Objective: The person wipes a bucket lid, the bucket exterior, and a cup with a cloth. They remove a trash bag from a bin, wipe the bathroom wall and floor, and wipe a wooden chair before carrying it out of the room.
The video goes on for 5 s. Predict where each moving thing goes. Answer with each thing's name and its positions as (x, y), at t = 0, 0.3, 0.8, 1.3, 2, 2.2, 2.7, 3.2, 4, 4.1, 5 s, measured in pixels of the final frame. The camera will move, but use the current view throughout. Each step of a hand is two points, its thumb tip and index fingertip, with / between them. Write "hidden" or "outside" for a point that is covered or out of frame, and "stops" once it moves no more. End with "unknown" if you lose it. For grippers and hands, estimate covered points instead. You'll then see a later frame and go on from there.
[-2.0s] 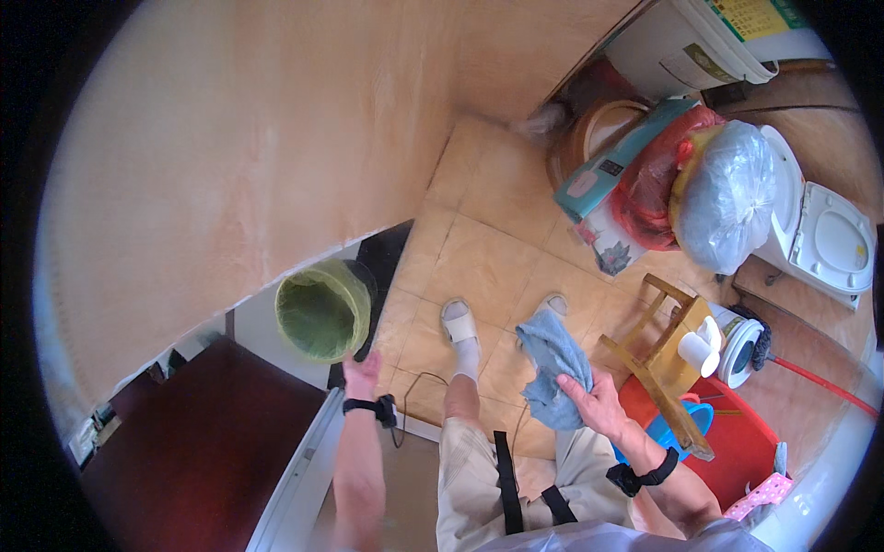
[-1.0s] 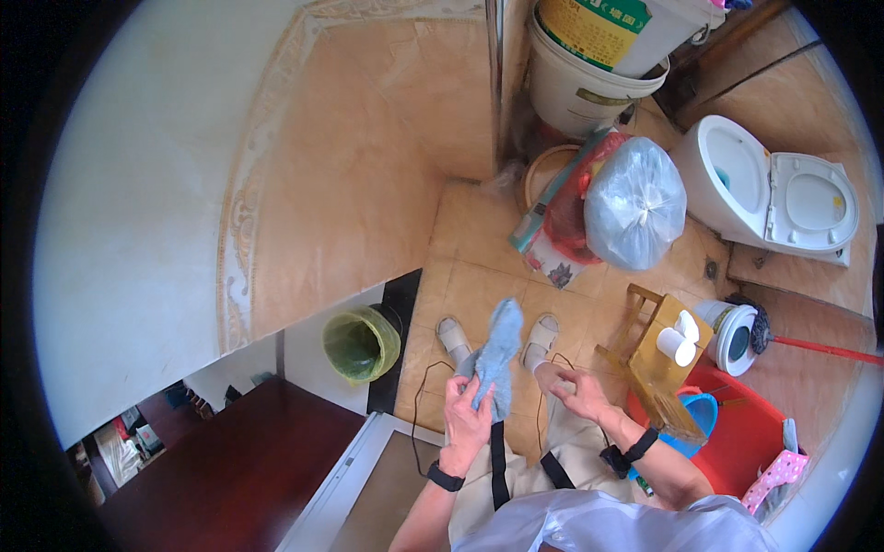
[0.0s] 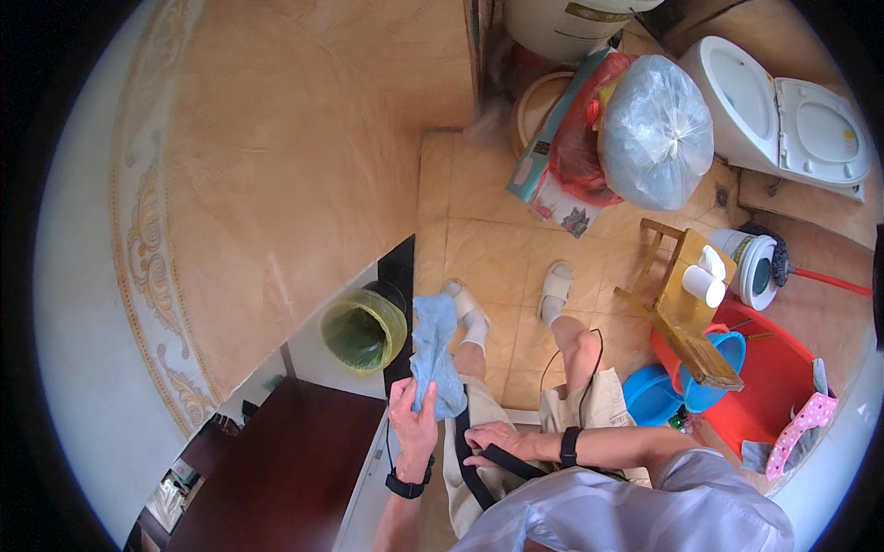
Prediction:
blue-grey cloth: (435, 355) (447, 350) (481, 276) (464, 219) (366, 213) (348, 209) (389, 190) (362, 172) (249, 26) outside (237, 166)
left hand: (432, 383)/(425, 376) (441, 376)/(438, 374) (486, 290)/(473, 281) (482, 252)/(479, 242) (486, 291)/(482, 286) (476, 303)/(472, 301) (469, 287)/(465, 282) (466, 283)/(463, 280) (463, 258)/(457, 254) (460, 255)/(454, 251) (463, 269)/(460, 263)
right hand: (470, 457)/(480, 443) (517, 480)/(507, 487) (498, 282)/(492, 292) (454, 209)/(445, 211) (362, 203)/(350, 210) (327, 222)/(321, 229) (383, 225)/(388, 224) (343, 179)/(346, 173) (218, 64)/(207, 30) (197, 53)/(186, 22) (297, 186)/(289, 166)

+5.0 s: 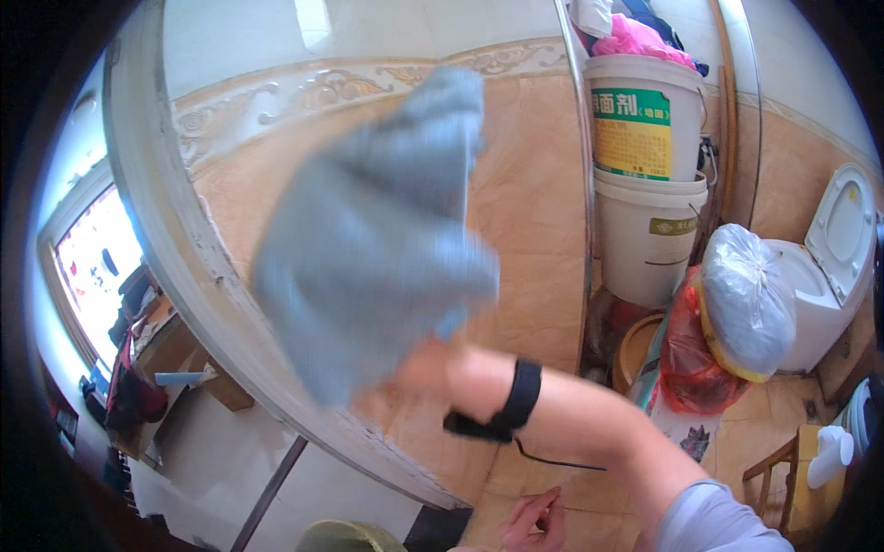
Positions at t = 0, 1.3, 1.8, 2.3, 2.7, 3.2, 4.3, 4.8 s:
blue-grey cloth: (373, 235) (552, 342) (597, 180) (579, 396) (575, 407) (548, 331) (577, 389) (520, 376)
left hand: (555, 502)/(553, 490) (537, 503)/(535, 492) (541, 499)/(540, 486) (543, 505)/(539, 493) (543, 501)/(541, 490) (541, 502)/(539, 488) (543, 506)/(541, 492) (534, 505)/(533, 493)
right hand: (405, 303)/(409, 281) (539, 358)/(543, 347) (571, 187)/(576, 182) (583, 377)/(591, 373) (572, 387)/(576, 387) (534, 319)/(535, 309) (559, 371)/(564, 366) (507, 354)/(510, 352)

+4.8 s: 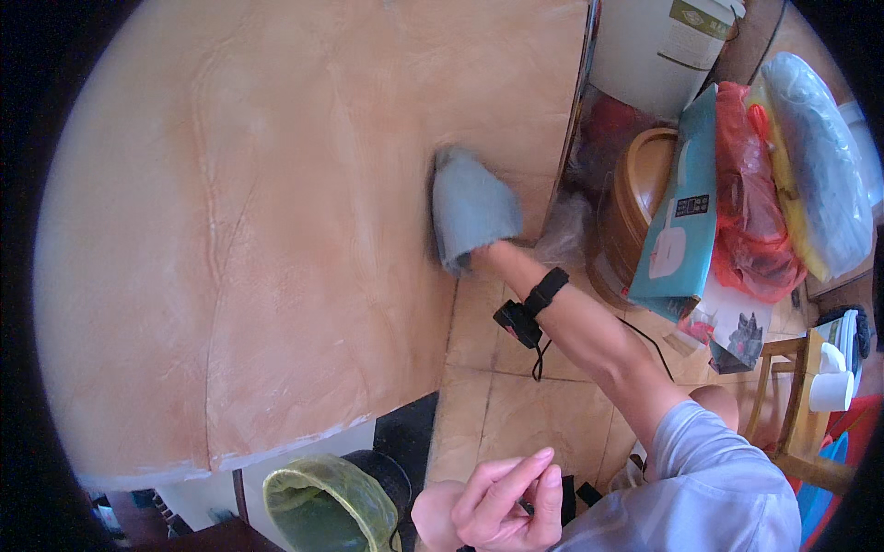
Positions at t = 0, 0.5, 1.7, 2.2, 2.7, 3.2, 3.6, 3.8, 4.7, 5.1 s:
blue-grey cloth: (472, 207) (584, 282) (499, 326) (484, 388) (577, 300) (529, 374) (484, 352) (479, 380) (533, 380) (452, 410)
left hand: (541, 463)/(539, 448) (555, 471)/(551, 456) (574, 500)/(589, 498) (590, 493)/(593, 489) (598, 498)/(602, 492) (620, 502)/(624, 490) (639, 497)/(643, 492) (642, 496)/(648, 486) outside/(642, 548) outside
right hand: (448, 178)/(452, 174) (553, 261)/(562, 256) (487, 337)/(455, 342) (490, 383)/(465, 386) (555, 338)/(562, 315) (517, 411)/(511, 381) (468, 402)/(463, 382) (495, 432)/(485, 416) (512, 439)/(498, 420) (432, 443)/(429, 427)

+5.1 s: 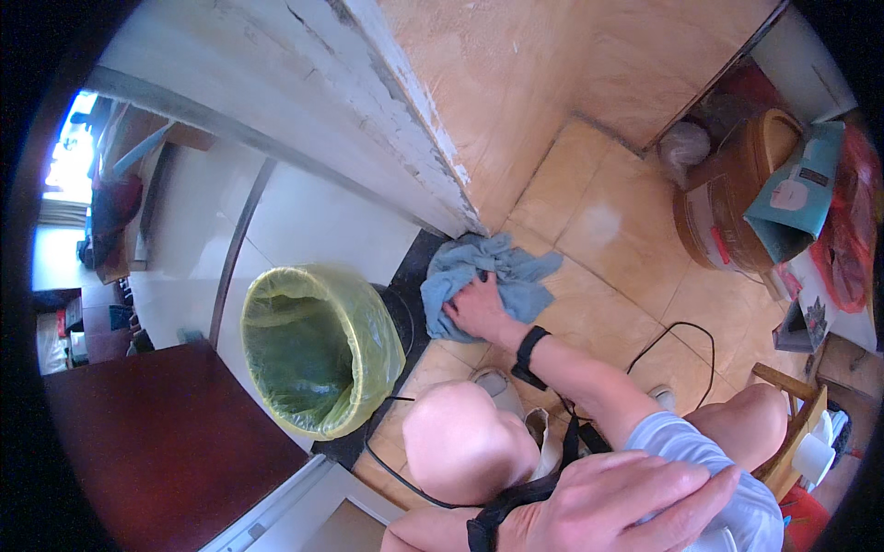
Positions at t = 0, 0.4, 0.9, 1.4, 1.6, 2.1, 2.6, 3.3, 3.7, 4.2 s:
blue-grey cloth: (483, 276) (556, 245) (567, 285) (673, 292) (667, 267) (698, 339) (656, 292) (587, 273) (599, 303) (605, 369)
trash bin with yellow-green liner: (327, 348) (327, 348) (327, 348) (327, 348) (327, 348) (327, 348) (327, 348) (327, 348) (322, 352) (391, 361)
left hand: (700, 510)/(728, 483) (721, 490)/(753, 466) (728, 452)/(760, 439) (733, 451)/(763, 443) (726, 439)/(752, 432) (746, 441)/(771, 425) (740, 477)/(767, 448) (272, 421)/(240, 421) (303, 404)/(309, 394) (351, 417)/(352, 407)
right hand: (448, 304)/(450, 286) (510, 264)/(528, 245) (558, 320)/(562, 296) (647, 290)/(659, 282) (642, 255)/(656, 252) (714, 347)/(719, 347) (654, 280)/(652, 273) (612, 237)/(594, 240) (600, 275)/(585, 280) (607, 361)/(599, 362)

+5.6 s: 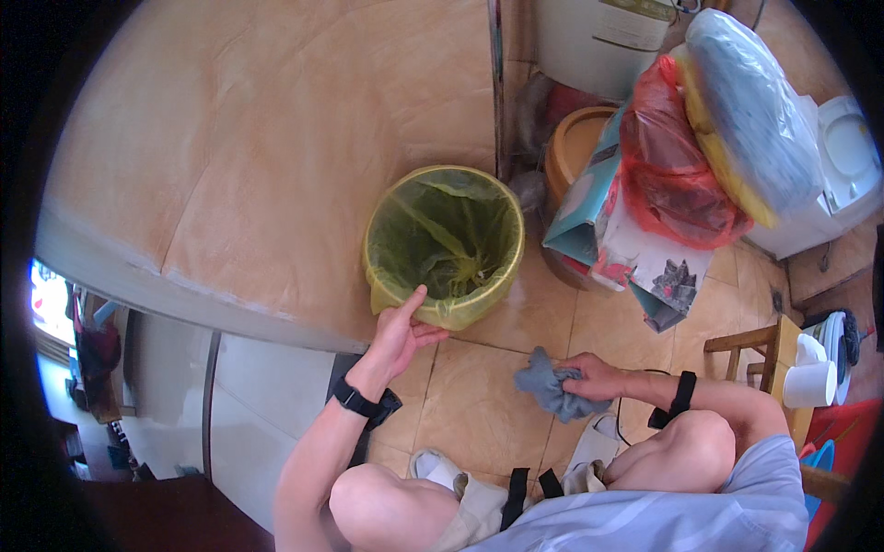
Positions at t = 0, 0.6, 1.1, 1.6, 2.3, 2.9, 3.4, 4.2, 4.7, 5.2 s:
blue-grey cloth: (558, 386) (490, 405) (430, 437) (442, 425) (475, 441) (661, 432) (698, 394) (731, 403) stops
trash bin with yellow-green liner: (443, 246) (417, 294) stops
teal cardboard box stacked with filled plastic bags: (677, 166) (677, 166) (677, 166) (677, 166) (677, 166) (677, 166) (677, 166) (666, 190) (661, 184) (672, 180)
left hand: (421, 286)/(433, 295) (471, 418)/(481, 364) (420, 428)/(432, 410) (439, 414)/(444, 397) (470, 425)/(477, 413) (611, 434)/(622, 401) (573, 415)/(575, 401) (534, 272)/(540, 277) (559, 282)/(545, 265) (567, 281)/(556, 280)
right hand: (566, 384)/(554, 374) (469, 383)/(455, 383) (571, 362)/(555, 373) (682, 389)/(654, 395) (581, 443)/(566, 404) (634, 428)/(627, 399) (687, 394)/(705, 374) (724, 173)/(696, 166) (740, 183)/(715, 177) (756, 188)/(731, 182)

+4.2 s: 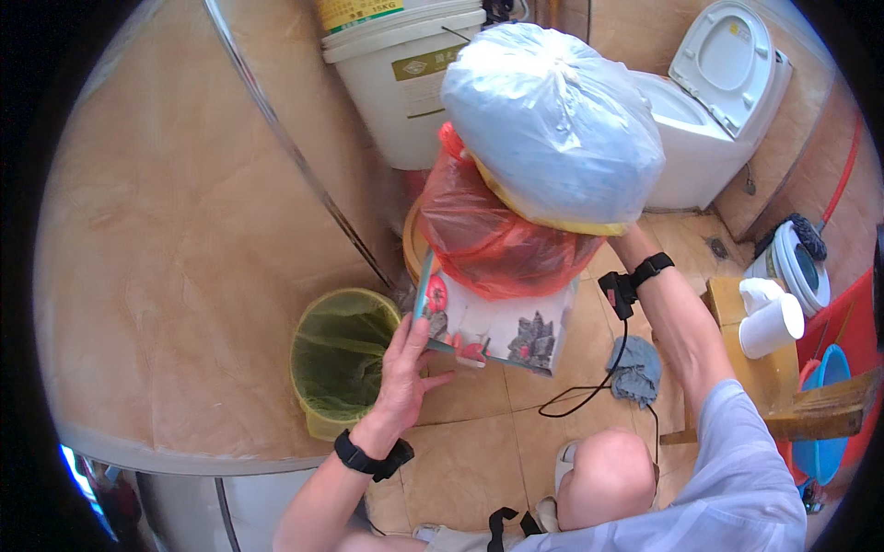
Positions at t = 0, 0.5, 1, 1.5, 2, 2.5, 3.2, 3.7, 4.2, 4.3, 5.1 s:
teal cardboard box stacked with filled plastic bags: (525, 207) (521, 202) (529, 193) (470, 190) (349, 267) (335, 277) stops
left hand: (414, 317)/(436, 319) (444, 318)/(437, 308) (455, 315)/(448, 318) (382, 353)/(378, 354) (322, 410)/(316, 410) (315, 401)/(313, 402) (306, 440)/(321, 438) (373, 489)/(363, 500) (510, 370)/(497, 311) (540, 345)/(525, 285) (654, 305)/(649, 252)
right hand: (595, 162)/(572, 167) (616, 162)/(594, 168) (631, 159)/(609, 165) (581, 150)/(555, 163) (417, 186)/(404, 199) (398, 177)/(370, 195) (441, 226)/(431, 240) (594, 271)/(593, 291) (664, 283)/(620, 288) (652, 280)/(606, 289) (657, 237)/(602, 240)

